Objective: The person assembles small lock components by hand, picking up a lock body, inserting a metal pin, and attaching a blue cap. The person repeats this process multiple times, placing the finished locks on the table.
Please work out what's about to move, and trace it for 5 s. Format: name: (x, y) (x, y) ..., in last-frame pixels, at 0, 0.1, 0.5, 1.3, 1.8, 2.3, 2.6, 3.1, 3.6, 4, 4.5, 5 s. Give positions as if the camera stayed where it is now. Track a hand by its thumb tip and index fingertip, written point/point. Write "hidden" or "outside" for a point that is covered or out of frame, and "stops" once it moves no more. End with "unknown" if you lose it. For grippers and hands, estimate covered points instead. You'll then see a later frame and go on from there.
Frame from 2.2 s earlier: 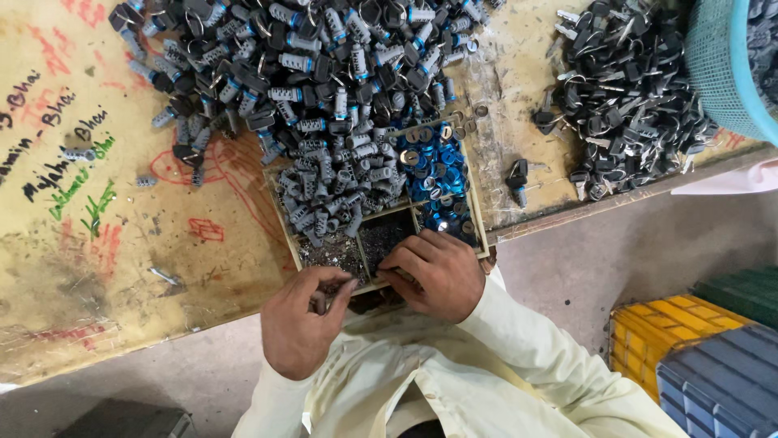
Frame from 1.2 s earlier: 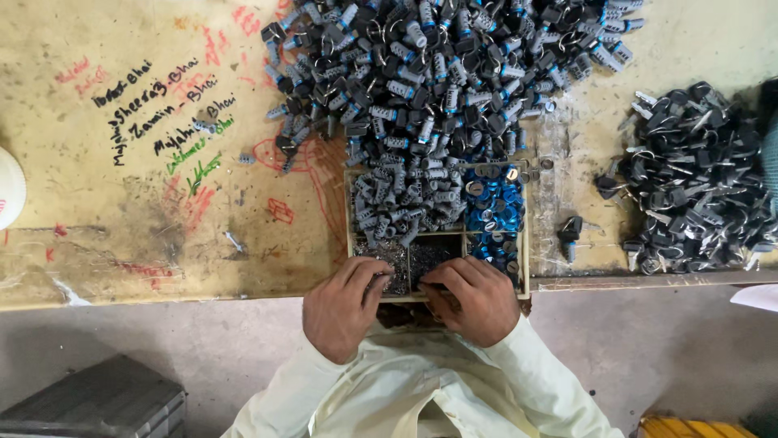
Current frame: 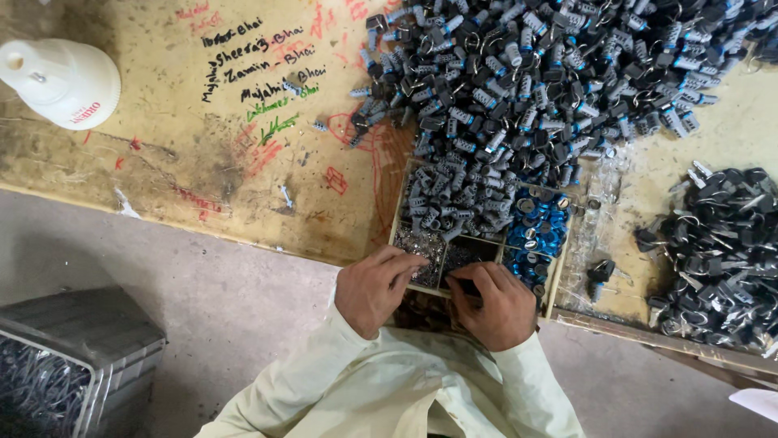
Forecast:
small metal pin: hidden hidden hidden (456, 288) (462, 293) (459, 295) (458, 292) (458, 298) (472, 304) (480, 290) (484, 286) (481, 282)
left hand: (415, 269)/(421, 261) (409, 273)/(420, 264) (406, 276)/(408, 265) (447, 290)/(455, 283) (453, 298)/(459, 290) (454, 301)/(457, 289) (453, 300)/(456, 288) (452, 309)/(456, 297) (468, 319)/(471, 299) (472, 299)/(482, 289) (473, 283)/(487, 290) (467, 285)/(483, 287)
right hand: (451, 282)/(460, 277) (450, 283)/(458, 276) (446, 287)/(452, 279) (474, 294)/(472, 289) (476, 302)/(477, 299) (480, 294)/(486, 287) (489, 289)/(495, 280) (483, 294)/(487, 283) (493, 309)/(493, 288) (505, 295)/(514, 289) (487, 293)/(496, 285) (483, 292)/(495, 286)

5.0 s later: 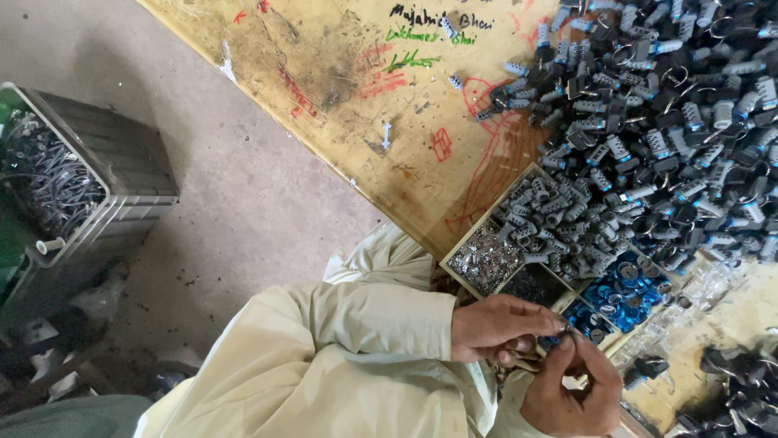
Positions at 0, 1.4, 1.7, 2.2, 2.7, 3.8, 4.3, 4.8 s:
grey lock body: hidden hidden (581, 353) (559, 345) (556, 347) (579, 370) (583, 379) (558, 423)
blue lock cap: hidden hidden hidden hidden hidden (623, 376) (573, 379) (565, 433)
small metal pin: (568, 330) (555, 317) hidden hidden hidden hidden hidden hidden
left hand: (551, 323)/(563, 333) (545, 317)/(550, 310) (564, 341)/(567, 335) (547, 352)/(543, 330) (540, 353)/(539, 333) (556, 375)/(594, 361) (573, 383)/(591, 371) (547, 435)/(581, 417)
right hand: (565, 342)/(582, 345) (634, 286)/(669, 280) (573, 364)/(600, 371) (565, 356)/(584, 353) (561, 355)/(579, 358) (630, 388)/(646, 392) (569, 392)/(585, 382) outside/(557, 392)

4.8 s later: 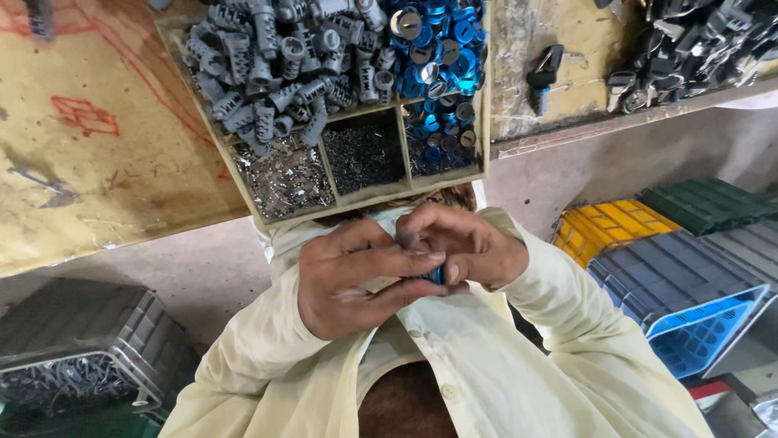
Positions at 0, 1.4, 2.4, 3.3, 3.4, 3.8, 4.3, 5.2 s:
black keys on a ring with a lock attached: (543, 75) (387, 188) hidden hidden hidden hidden hidden hidden
small metal pin: hidden hidden hidden (269, 205) (264, 202) (307, 215) (381, 196) (373, 203)
left hand: (426, 293)/(427, 255) (356, 230)/(374, 216) (263, 207)/(253, 197) (267, 219)/(256, 198) (263, 215)/(249, 199) (294, 228)/(296, 211) (359, 214)/(367, 195) (354, 222)/(354, 201)
right hand: (450, 270)/(411, 237) (380, 234)/(401, 218) (339, 183)/(336, 174) (346, 196)/(339, 184) (345, 193)/(340, 183) (372, 185)/(374, 175) (403, 194)/(408, 187) (392, 205)/(400, 198)

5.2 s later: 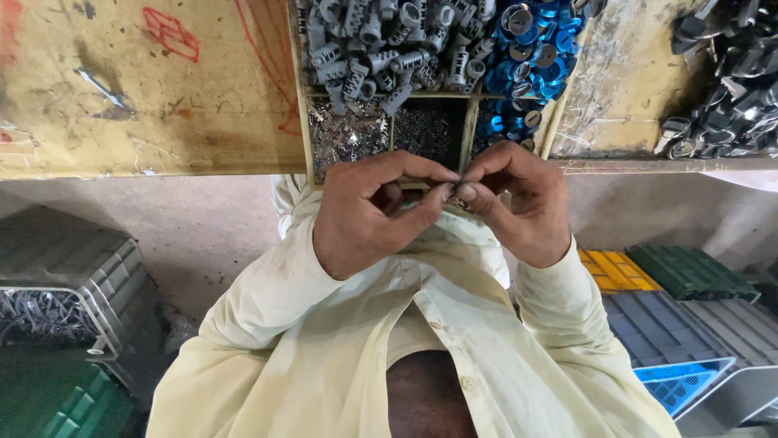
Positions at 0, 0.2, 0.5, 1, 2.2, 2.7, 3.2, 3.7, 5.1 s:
small metal pin: (455, 185) (454, 188) (451, 192) (453, 188) (477, 183) (465, 169) (460, 170) (417, 191) hidden
left hand: (441, 197)/(444, 176) (441, 200)/(441, 182) (437, 199)/(447, 187) (445, 200)/(439, 189) (456, 196)/(464, 183) (448, 175)/(462, 173) (442, 179)/(458, 176) (410, 213)/(404, 194) (439, 200)/(421, 180)
right hand: (465, 192)/(474, 186) (461, 193)/(476, 188) (497, 171)/(508, 168) (464, 193)/(479, 181) (499, 183)/(517, 175) (473, 177)/(494, 175) (466, 177)/(489, 180) (433, 207)/(430, 201) (466, 192)/(460, 185)

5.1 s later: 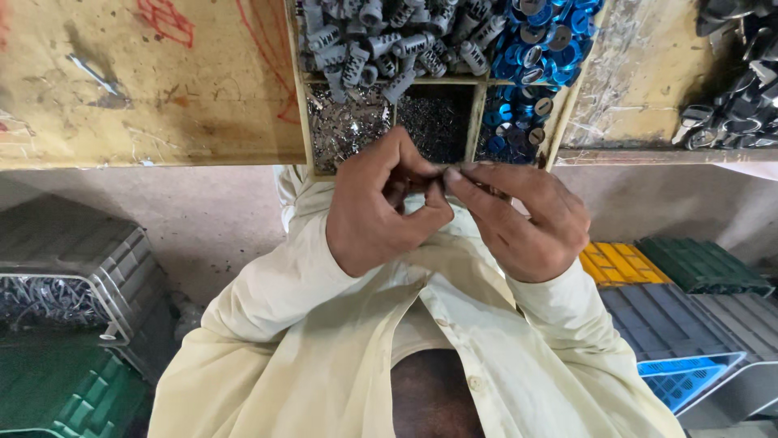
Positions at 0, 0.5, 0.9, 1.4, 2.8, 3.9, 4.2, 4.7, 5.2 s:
grey lock body: (441, 180) (449, 222) (467, 184) (475, 184) (462, 205) hidden hidden hidden (597, 119)
blue lock cap: hidden hidden (501, 168) (479, 194) (478, 206) hidden hidden hidden (602, 129)
black keys on a ring: hidden hidden hidden hidden (543, 200) (587, 121) (588, 125) (617, 110) (623, 107)
left hand: (439, 195)/(419, 175) (441, 236)/(458, 201) (456, 211)/(475, 163) (466, 206)/(482, 162) (465, 218)/(483, 193) (551, 421)/outside (538, 393)/(610, 430) (455, 271)/(474, 255) (333, 162)/(324, 154)
right hand: (466, 186)/(459, 179) (465, 227)/(483, 221) (503, 177)/(522, 162) (498, 197)/(508, 183) (540, 195)/(553, 183) (575, 107)/(595, 72) (579, 109)/(593, 79) (576, 122)/(585, 93) (404, 159)/(406, 145)

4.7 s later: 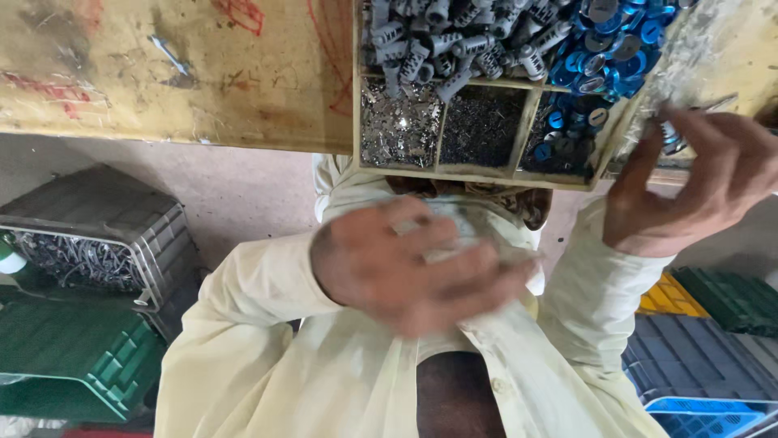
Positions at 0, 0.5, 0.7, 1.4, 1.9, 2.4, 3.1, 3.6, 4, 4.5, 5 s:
small metal pin: hidden hidden hidden (444, 165) (501, 172) (500, 177) (486, 180) (508, 187) (537, 187) (531, 180) (538, 179)
left hand: (507, 263)/(531, 247) (393, 148)/(386, 139) (406, 162)/(402, 148) (434, 176)/(434, 158) (481, 184)/(494, 165) (484, 183)/(494, 163) (467, 191)/(470, 174) (493, 201)/(496, 183) (521, 190)/(535, 186) (513, 185)/(526, 181) (526, 186)/(538, 181)
right hand: (645, 131)/(659, 101) (461, 152)/(465, 139) (460, 155)/(461, 139) (483, 166)/(489, 157) (516, 177)/(516, 168) (509, 185)/(512, 174) (550, 155)/(559, 150) (562, 169)/(573, 163) (547, 195)/(564, 195) (549, 184)/(566, 183) (576, 190)/(590, 185)

